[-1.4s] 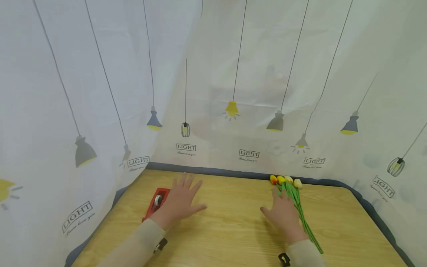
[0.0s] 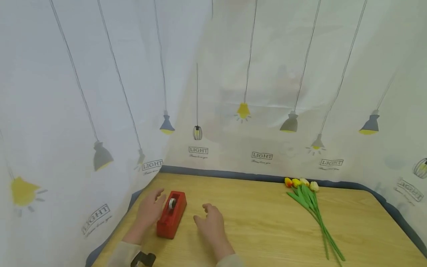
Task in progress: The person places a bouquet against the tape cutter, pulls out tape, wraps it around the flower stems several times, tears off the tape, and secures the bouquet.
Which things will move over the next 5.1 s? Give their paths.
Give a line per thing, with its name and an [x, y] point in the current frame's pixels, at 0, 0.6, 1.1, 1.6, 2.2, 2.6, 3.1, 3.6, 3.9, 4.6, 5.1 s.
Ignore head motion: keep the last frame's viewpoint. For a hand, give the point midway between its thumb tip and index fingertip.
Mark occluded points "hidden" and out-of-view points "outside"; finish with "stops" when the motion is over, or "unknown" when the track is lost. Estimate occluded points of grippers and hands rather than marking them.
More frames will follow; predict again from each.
red tape dispenser: [172, 214] [172, 214] [174, 212] [174, 211] [181, 211] [185, 211] [190, 210] [204, 207] [212, 205] [229, 202] [238, 200]
left hand: [168, 188] [166, 205] [169, 207] [169, 208] [174, 209] [180, 208] [185, 205] [199, 202] [207, 201] [224, 196] [234, 195]
right hand: [200, 207] [176, 212] [177, 212] [177, 212] [181, 210] [187, 208] [193, 208] [207, 203] [215, 203] [231, 198] [241, 197]

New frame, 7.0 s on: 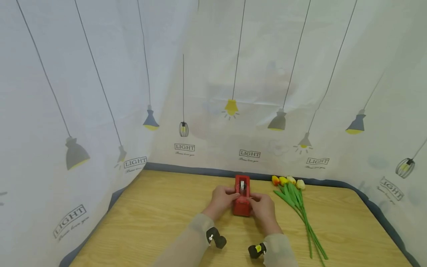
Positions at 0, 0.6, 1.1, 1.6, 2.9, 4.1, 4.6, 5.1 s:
bouquet of tulips: [298, 205] [298, 205] [298, 205] [298, 205] [298, 205] [289, 202] [281, 206] [286, 198]
left hand: [239, 190] [240, 188] [240, 187] [240, 186] [294, 205] [302, 217] [300, 219] [305, 215]
right hand: [248, 193] [248, 190] [249, 190] [254, 193] [305, 220] [311, 234] [311, 233] unknown

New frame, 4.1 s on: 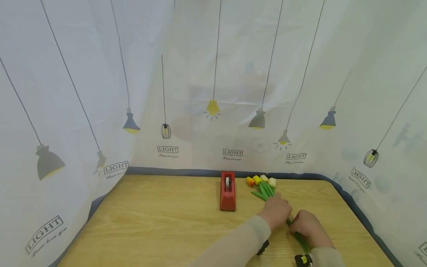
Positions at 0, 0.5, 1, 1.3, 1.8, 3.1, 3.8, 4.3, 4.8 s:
bouquet of tulips: [271, 197] [264, 201] [268, 193] [257, 197] [230, 205] [191, 218] [190, 216] [187, 216] [206, 221]
left hand: [284, 211] [282, 213] [286, 208] [280, 210] [256, 213] [216, 215] [215, 216] [215, 216] [218, 195]

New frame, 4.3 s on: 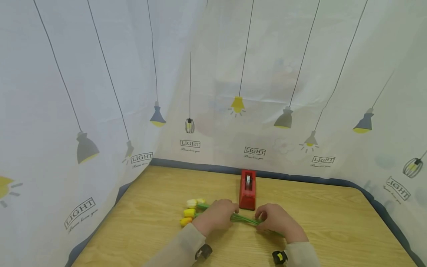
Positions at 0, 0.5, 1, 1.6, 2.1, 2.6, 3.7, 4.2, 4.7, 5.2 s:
bouquet of tulips: [208, 211] [227, 218] stops
left hand: [234, 214] [238, 192] [242, 188] stops
right hand: [254, 219] [257, 207] [260, 200] [253, 189] [248, 190] [247, 187] [248, 191] [247, 197] [248, 205] [247, 206]

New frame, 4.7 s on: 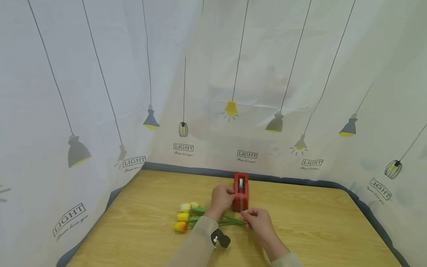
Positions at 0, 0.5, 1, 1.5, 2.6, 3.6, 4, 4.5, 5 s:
bouquet of tulips: [222, 220] [222, 220] [222, 220] [222, 220] [222, 220] [222, 220] [217, 226] [204, 219] [205, 217]
left hand: [235, 191] [235, 191] [235, 191] [235, 191] [236, 192] [234, 192] [231, 210] [230, 220] [233, 220]
right hand: [241, 208] [240, 209] [239, 212] [237, 219] [242, 222] [243, 223] [245, 217] [248, 220] [251, 222]

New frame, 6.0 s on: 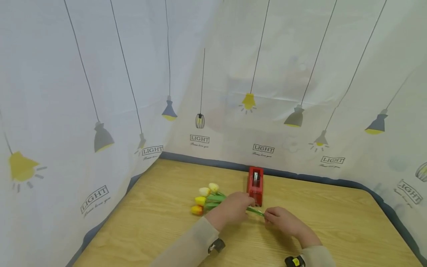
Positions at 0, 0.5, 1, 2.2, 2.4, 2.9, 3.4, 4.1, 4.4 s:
bouquet of tulips: [220, 201] [226, 198] [228, 194] [228, 197] [228, 197] [229, 195] stops
left hand: [250, 208] [250, 218] [253, 195] [252, 197] [252, 197] [249, 193] stops

